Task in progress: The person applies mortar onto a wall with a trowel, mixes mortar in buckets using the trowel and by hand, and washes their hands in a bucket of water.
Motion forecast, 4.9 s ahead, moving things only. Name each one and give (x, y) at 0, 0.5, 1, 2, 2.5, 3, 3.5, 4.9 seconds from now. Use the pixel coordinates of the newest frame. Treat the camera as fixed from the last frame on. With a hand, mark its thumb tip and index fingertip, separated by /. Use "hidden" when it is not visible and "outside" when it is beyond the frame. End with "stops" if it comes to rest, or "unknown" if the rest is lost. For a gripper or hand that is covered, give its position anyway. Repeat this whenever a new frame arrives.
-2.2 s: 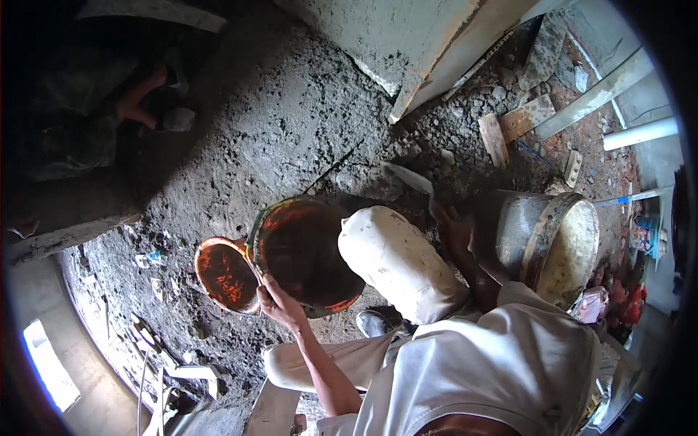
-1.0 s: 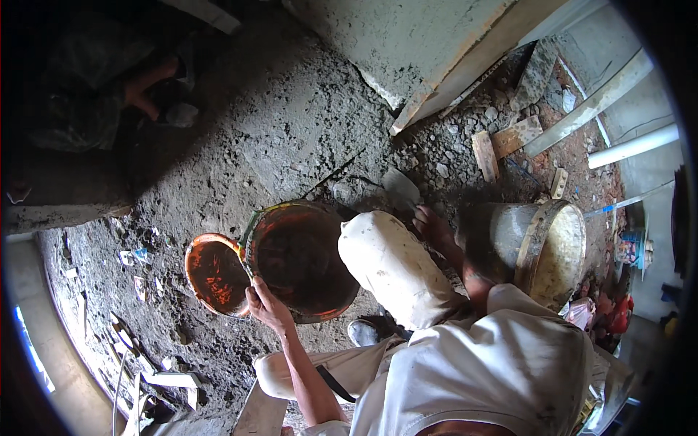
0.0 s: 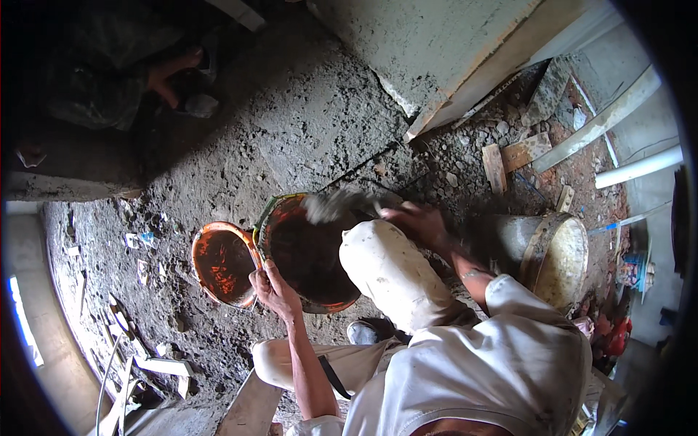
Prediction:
wooden-handled trowel: (351, 204) (366, 190) (380, 131) (362, 146) (392, 95) (362, 166) (352, 88) (320, 215)
dark mortar-coated bucket with green handle: (311, 253) (310, 250) (305, 253) (315, 239) (318, 240) (310, 243) (311, 241) (306, 296)
left hand: (266, 262)/(273, 273) (264, 263)/(267, 263) (265, 263)/(268, 266) (260, 270)/(262, 265) (269, 266)/(277, 262) (264, 269)/(271, 265) (262, 275)/(271, 273) (287, 264)/(283, 263)
right hand: (402, 222)/(390, 208) (380, 210)/(378, 194) (374, 137)/(385, 127) (366, 165)/(366, 154) (386, 106)/(393, 94) (390, 202)/(383, 186) (352, 97)/(355, 90) (357, 214)/(338, 213)

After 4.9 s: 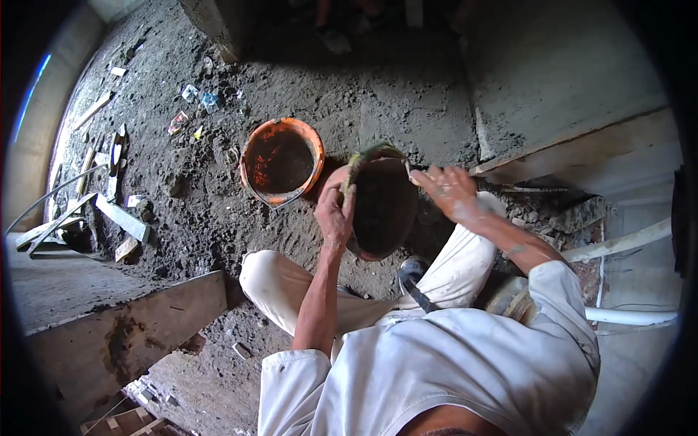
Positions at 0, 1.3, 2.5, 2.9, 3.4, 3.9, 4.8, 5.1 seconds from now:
wooden-handled trowel: (406, 166) (411, 190) (258, 166) (240, 145) (258, 161) (247, 166) (274, 146) (254, 122)
orange bucket: (281, 161) (277, 157) (215, 151) (218, 144) (224, 138) (224, 138) (226, 138) (231, 133)
dark mortar-coated bucket with green handle: (380, 203) (331, 213) stops
left hand: (349, 186)/(342, 185) (251, 181)/(261, 186) (186, 176)/(174, 169) (183, 178)/(181, 179) (179, 176)/(180, 187) (182, 172)/(184, 183) (179, 170)/(198, 178) (190, 164)/(206, 168)
right hand: (431, 183)/(421, 173) (420, 232)/(423, 202) (299, 178)/(279, 167) (294, 151)/(263, 147) (315, 178)/(288, 164) (292, 181)/(280, 170) (319, 150)/(298, 138) (302, 137)/(279, 126)

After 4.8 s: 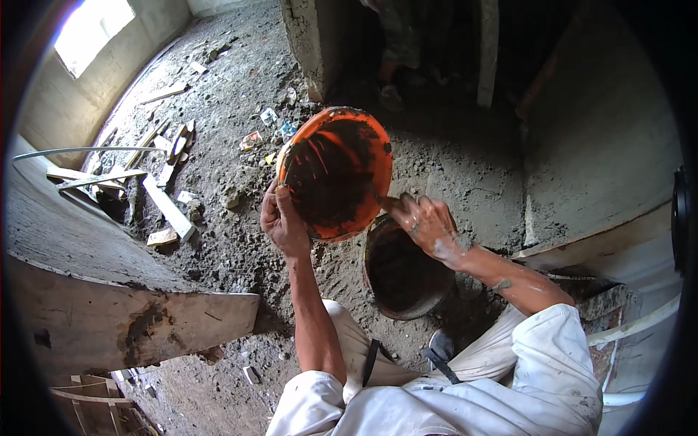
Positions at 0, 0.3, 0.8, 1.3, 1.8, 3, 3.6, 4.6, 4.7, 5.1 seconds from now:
wooden-handled trowel: (369, 196) (362, 169) (378, 173) (383, 217) (428, 248) (405, 272) (406, 259) hidden hidden hidden
orange bucket: (334, 174) (338, 172) (348, 178) (388, 183) (330, 172) (264, 200) (248, 225) outside outside hidden
left hand: (277, 187)/(291, 201) (288, 186)/(301, 195) (307, 191)/(312, 203) (333, 190)/(337, 180) (262, 183)/(276, 186) (243, 216)/(260, 213) (187, 286)/(206, 269) outside (218, 403)/(221, 394) (348, 207)/(335, 199)
right hand: (407, 211)/(393, 196) (400, 196)/(385, 181) (409, 191)/(406, 172) (426, 227)/(409, 221) (482, 293)/(475, 267) (417, 275)/(418, 276) (414, 269)/(415, 270) (404, 264)/(403, 263) (415, 254)/(412, 253) (408, 272)/(405, 272)

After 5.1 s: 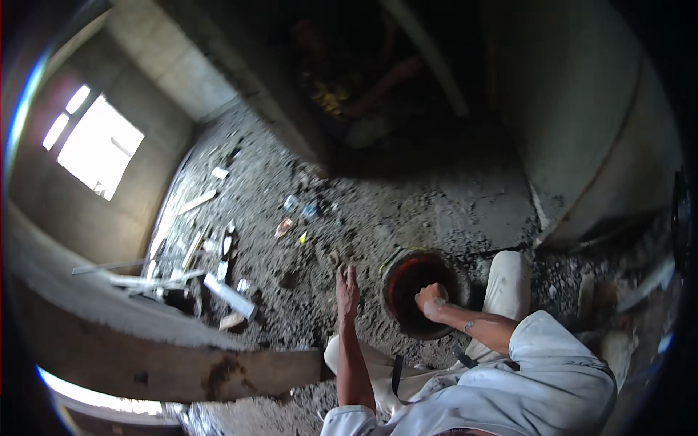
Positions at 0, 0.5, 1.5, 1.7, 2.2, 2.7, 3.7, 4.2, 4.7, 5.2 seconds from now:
wooden-handled trowel: hidden hidden (531, 334) (531, 334) (531, 334) (531, 334) (516, 328) (508, 331) (507, 329) (502, 328)
dark mortar-coated bucket with green handle: (420, 292) (425, 293) (515, 304) (510, 308) stops
left hand: (352, 265)/(344, 261) (392, 271)/(391, 279) (501, 274)/(499, 283) (498, 274)/(497, 279) (494, 277)/(499, 279) (495, 279)/(496, 291) (498, 277)/(496, 285) (497, 277)/(493, 291) (495, 278)/(494, 285) (492, 276)/(491, 285)
right hand: (428, 299)/(427, 300) (433, 308)/(434, 310) (576, 384)/(576, 380) (584, 383)/(581, 382) (558, 367)/(555, 375) (600, 342)/(586, 361) (522, 345)/(527, 336) (503, 350)/(513, 335) (501, 349)/(513, 332) (497, 345)/(508, 332)

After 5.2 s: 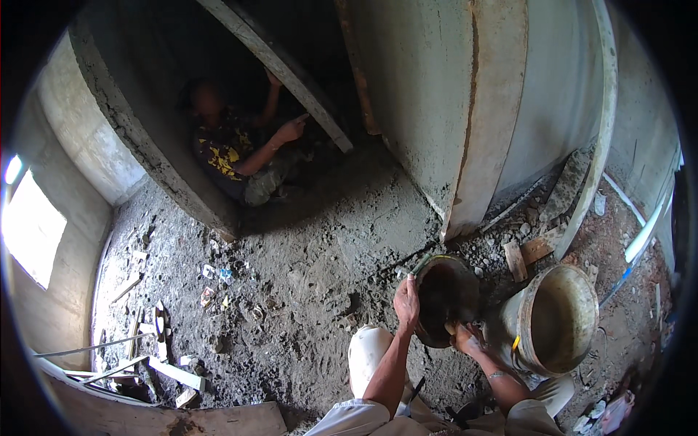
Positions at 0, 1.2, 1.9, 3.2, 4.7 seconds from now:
wooden-handled trowel: (448, 320) (449, 321) (451, 323) (443, 324) (462, 326)
dark mortar-coated bucket with green handle: (445, 301) (448, 300) (450, 300) (443, 301) (463, 296)

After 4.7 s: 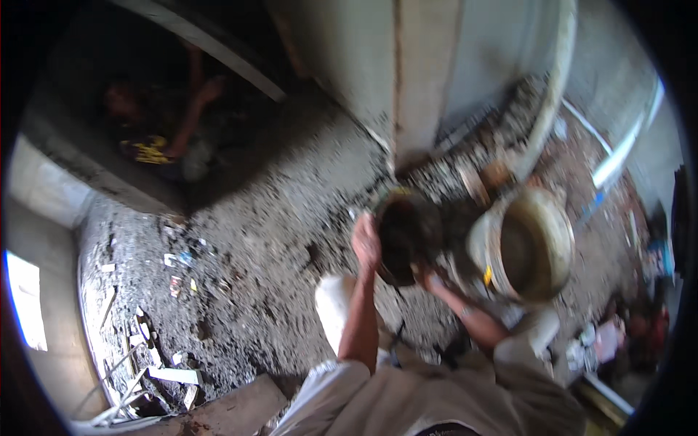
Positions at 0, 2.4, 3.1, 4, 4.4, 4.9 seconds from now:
wooden-handled trowel: (413, 263) (372, 271) (412, 229) (419, 243) (411, 250) (402, 242)
dark mortar-coated bucket with green handle: (401, 235) (371, 248) (385, 247) (388, 247) (385, 248) (378, 253)
left hand: (342, 227)/(346, 231) (344, 219)/(352, 235) (357, 218)/(361, 225) (358, 221)/(361, 228) (358, 221)/(360, 224) (348, 226)/(350, 229)
right hand: (397, 278)/(396, 261) (396, 276)/(395, 269) (416, 245)/(417, 229) (421, 255)/(418, 250) (408, 273)/(411, 261) (405, 262)/(408, 249)

